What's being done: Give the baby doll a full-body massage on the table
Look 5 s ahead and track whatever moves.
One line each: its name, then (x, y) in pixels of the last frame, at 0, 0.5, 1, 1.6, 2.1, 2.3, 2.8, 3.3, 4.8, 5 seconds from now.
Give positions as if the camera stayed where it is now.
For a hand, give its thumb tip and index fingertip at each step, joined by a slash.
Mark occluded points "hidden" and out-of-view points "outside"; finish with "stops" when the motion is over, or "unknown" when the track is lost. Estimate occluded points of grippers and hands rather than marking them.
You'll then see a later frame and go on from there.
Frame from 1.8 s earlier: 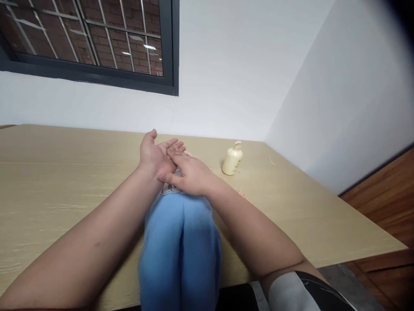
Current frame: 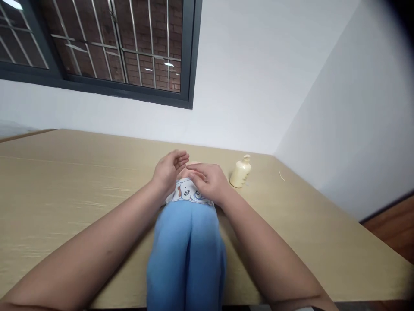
left hand: (178, 150)/(185, 153) (180, 184)/(187, 185) (181, 183)/(186, 180) (190, 197)/(195, 182) (182, 184)/(187, 180) (183, 186)/(188, 180) (183, 186)/(187, 180) (200, 233)/(212, 206) (183, 185)/(189, 180) (183, 186)/(188, 180)
right hand: (191, 176)/(185, 169) (171, 255)/(161, 232) (202, 187)/(198, 181) (203, 188)/(198, 181) (190, 221)/(177, 209) (174, 243)/(163, 211) (200, 188)/(197, 183) (206, 185)/(200, 182) (177, 217)/(184, 188) (195, 194)/(193, 182)

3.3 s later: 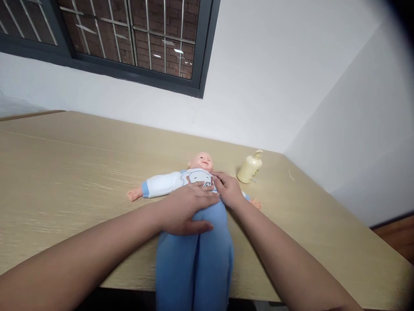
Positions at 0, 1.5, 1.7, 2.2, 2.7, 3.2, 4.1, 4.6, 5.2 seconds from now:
left hand: (209, 225)/(222, 199) (192, 176)/(198, 170) (192, 176)/(197, 171) (205, 217)/(212, 182) (200, 191)/(202, 175) (191, 176)/(196, 172) (194, 178)/(198, 172) (212, 221)/(222, 193) (189, 173)/(191, 176)
right hand: (214, 178)/(208, 174) (186, 207)/(192, 178) (204, 186)/(201, 173) (213, 177)/(212, 182) (213, 177)/(210, 184) (209, 185)/(205, 178) (210, 191)/(206, 174) (212, 189)/(207, 179) (213, 183)/(209, 179)

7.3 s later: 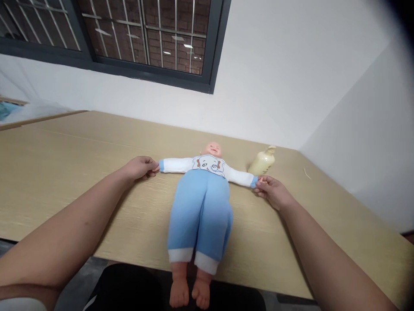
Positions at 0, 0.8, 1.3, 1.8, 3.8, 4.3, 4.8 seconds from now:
right hand: (256, 183)/(257, 182) (259, 184)/(256, 181) (256, 182)/(255, 183) (257, 186)/(255, 181) (260, 180)/(260, 185) (262, 189)/(259, 183) (255, 188)/(259, 186)

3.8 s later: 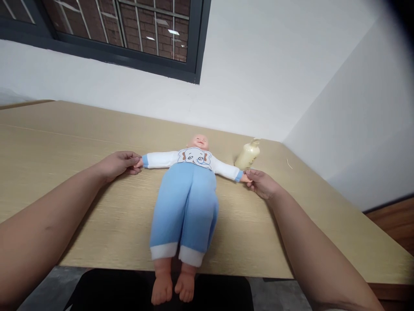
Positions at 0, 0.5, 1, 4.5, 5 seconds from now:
right hand: (245, 171)/(246, 177) (247, 180)/(245, 175) (241, 180)/(245, 177) (239, 179)/(240, 170) (238, 168)/(238, 166)

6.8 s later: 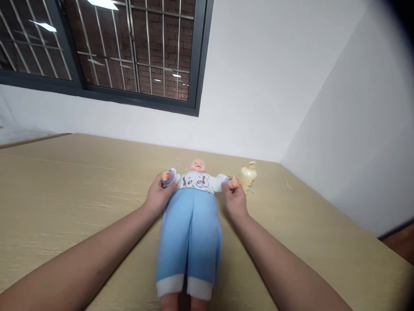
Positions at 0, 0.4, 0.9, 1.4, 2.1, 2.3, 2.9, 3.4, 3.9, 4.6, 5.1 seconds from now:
left hand: (177, 183)/(173, 174) (190, 198)/(186, 176) unknown
right hand: (223, 183)/(225, 181) (201, 202)/(204, 182) (222, 185)/(230, 177) (214, 191)/(221, 176) (207, 196)/(218, 175) (223, 183)/(229, 176) (205, 202)/(209, 181) (204, 199)/(208, 181) (227, 181)/(233, 177) (199, 205)/(199, 189) (217, 188)/(228, 174)

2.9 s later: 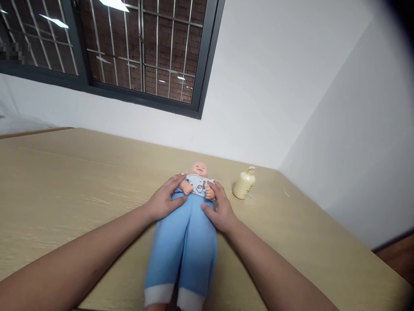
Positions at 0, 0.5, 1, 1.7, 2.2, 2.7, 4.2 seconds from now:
left hand: (186, 197)/(187, 176) (186, 195)/(188, 179) (162, 175)/(155, 177) (188, 204)/(193, 186) (175, 182)/(170, 170) (176, 184)/(169, 170) (184, 195)/(182, 174)
right hand: (204, 204)/(208, 183) (202, 201)/(207, 183) (226, 185)/(232, 181) (198, 206)/(199, 191) (217, 191)/(228, 177) (220, 190)/(230, 178) (211, 197)/(220, 180)

